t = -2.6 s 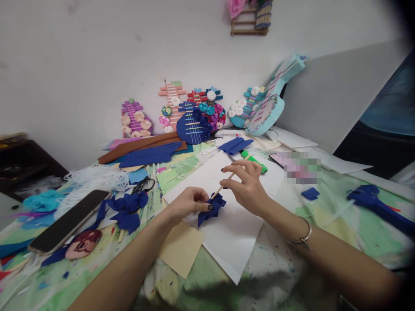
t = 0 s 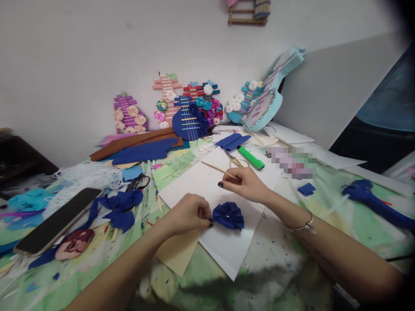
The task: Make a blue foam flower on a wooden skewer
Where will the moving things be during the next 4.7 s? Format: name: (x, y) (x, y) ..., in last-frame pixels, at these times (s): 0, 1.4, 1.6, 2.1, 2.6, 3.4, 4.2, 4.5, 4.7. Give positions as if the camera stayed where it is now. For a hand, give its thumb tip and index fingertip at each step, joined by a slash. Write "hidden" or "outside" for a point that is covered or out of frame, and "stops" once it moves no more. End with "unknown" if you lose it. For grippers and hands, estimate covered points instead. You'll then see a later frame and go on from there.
blue foam flower: (228, 216) (212, 198) (214, 196) (214, 194) (214, 194) (213, 206) (212, 207) (213, 202) (215, 205)
wooden skewer: (220, 170) (214, 177) (216, 175) (218, 172) stops
left hand: (206, 223)/(208, 223) (211, 189)/(206, 191) (213, 191)/(208, 192) (213, 192)/(208, 192) (213, 194)/(208, 188) (213, 201)/(207, 199) (215, 202)/(207, 194) (213, 197)/(206, 195) (215, 196)/(206, 195)
right hand: (219, 184)/(226, 188) (215, 194)/(217, 191) (215, 192)/(216, 189) (215, 192)/(217, 188) (216, 191)/(218, 189) (213, 196)/(217, 192) (213, 196)/(216, 193) (215, 192)/(218, 190) (214, 191)/(221, 191)

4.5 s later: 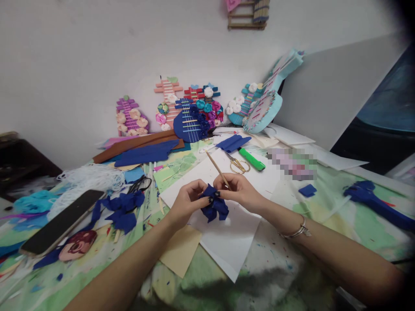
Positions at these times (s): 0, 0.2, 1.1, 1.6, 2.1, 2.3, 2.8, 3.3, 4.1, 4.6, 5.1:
wooden skewer: (219, 171) (216, 173) (217, 173) (216, 177) (219, 174) (220, 176) (216, 175) (214, 180) (216, 185) (220, 185) (222, 184)
left hand: (214, 199)/(207, 196) (215, 198)/(207, 197) (217, 201)/(210, 194) (215, 199)/(208, 191) (216, 201)/(209, 194) (217, 201)/(211, 196) (219, 202)/(213, 194) (216, 193)/(211, 189) (212, 191)/(210, 186) (207, 186)/(209, 186) (210, 190)/(212, 185)
right hand: (215, 194)/(219, 192) (215, 192)/(222, 192) (215, 194)/(221, 194) (219, 200)/(219, 196) (222, 197)/(222, 195) (222, 197)/(222, 195) (226, 198)/(220, 189) (220, 196)/(218, 192) (221, 185)/(222, 189) (220, 186)/(222, 187) (219, 183)/(227, 190)

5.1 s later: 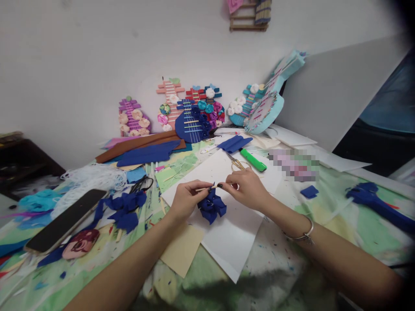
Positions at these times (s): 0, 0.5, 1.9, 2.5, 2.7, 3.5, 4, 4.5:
blue foam flower: (212, 206) (215, 208) (216, 202) (215, 204) (213, 201) (212, 196) (217, 206) (216, 205)
wooden skewer: (224, 185) (223, 186) (222, 187) (223, 187) (223, 184) (230, 161) (245, 168) (244, 182)
right hand: (220, 184)/(229, 191) (215, 185)/(228, 194) (215, 186)/(226, 189) (215, 187)/(226, 187) (218, 187)/(223, 186) (226, 182)/(228, 188) (220, 189)/(220, 191) (223, 190)/(219, 182)

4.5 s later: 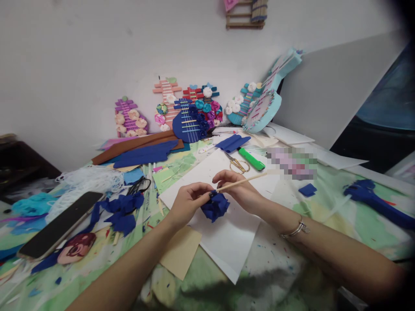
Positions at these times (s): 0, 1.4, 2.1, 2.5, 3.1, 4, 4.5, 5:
wooden skewer: (242, 181) (243, 183) (253, 185) (242, 182) (240, 178) (245, 185) (254, 186) (254, 186)
left hand: (214, 194)/(213, 193) (214, 195)/(212, 187) (214, 195)/(213, 187) (214, 195)/(210, 192) (213, 193)/(207, 190) stops
right hand: (221, 190)/(217, 182) (219, 192)/(218, 184) (222, 194)/(223, 191) (216, 188)/(216, 184) (222, 199)/(215, 187) (215, 194)/(216, 191) (214, 192)/(212, 192) (215, 193)/(213, 186)

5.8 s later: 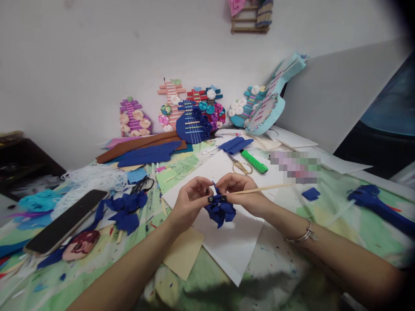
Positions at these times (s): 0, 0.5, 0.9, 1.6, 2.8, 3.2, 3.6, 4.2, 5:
blue foam flower: (220, 210) (221, 210) (221, 208) (222, 208) (224, 210) (224, 211) (224, 212) (222, 209) (217, 199)
wooden skewer: (257, 190) (258, 190) (261, 190) (257, 189) (253, 189) (252, 190) (252, 190) (256, 191) (243, 185)
left hand: (215, 198)/(212, 186) (215, 199)/(209, 187) (216, 199)/(208, 189) (216, 200)/(208, 193) (218, 200)/(215, 196) (219, 201)/(215, 197) (219, 202)/(216, 197) (219, 202)/(211, 196) (216, 197)/(203, 191)

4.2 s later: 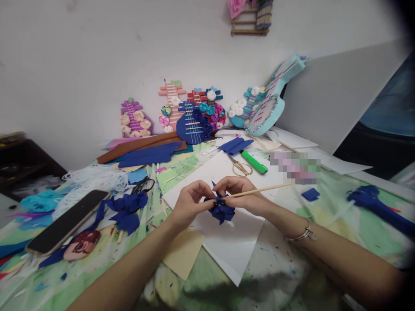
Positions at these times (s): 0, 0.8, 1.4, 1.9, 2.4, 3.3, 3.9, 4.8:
blue foam flower: (222, 209) (217, 199) (212, 194) (210, 195) (216, 193) (211, 199) (222, 207) (223, 213)
wooden skewer: (255, 191) (242, 185) (234, 177) (226, 186) (229, 183) (227, 186) (213, 179) (211, 184)
left hand: (219, 202)/(211, 196) (215, 197)/(203, 191) (209, 193)/(198, 190) (206, 193)/(200, 193) (209, 194)/(204, 193) (209, 195)/(212, 196) (219, 199)/(217, 195) (222, 202)/(215, 197)
right hand: (223, 202)/(215, 191) (222, 193)/(218, 185) (250, 158)/(251, 155) (228, 186)/(226, 186) (236, 178)/(233, 183) (236, 180)/(233, 186) (222, 193)/(221, 192) (222, 202)/(221, 198)

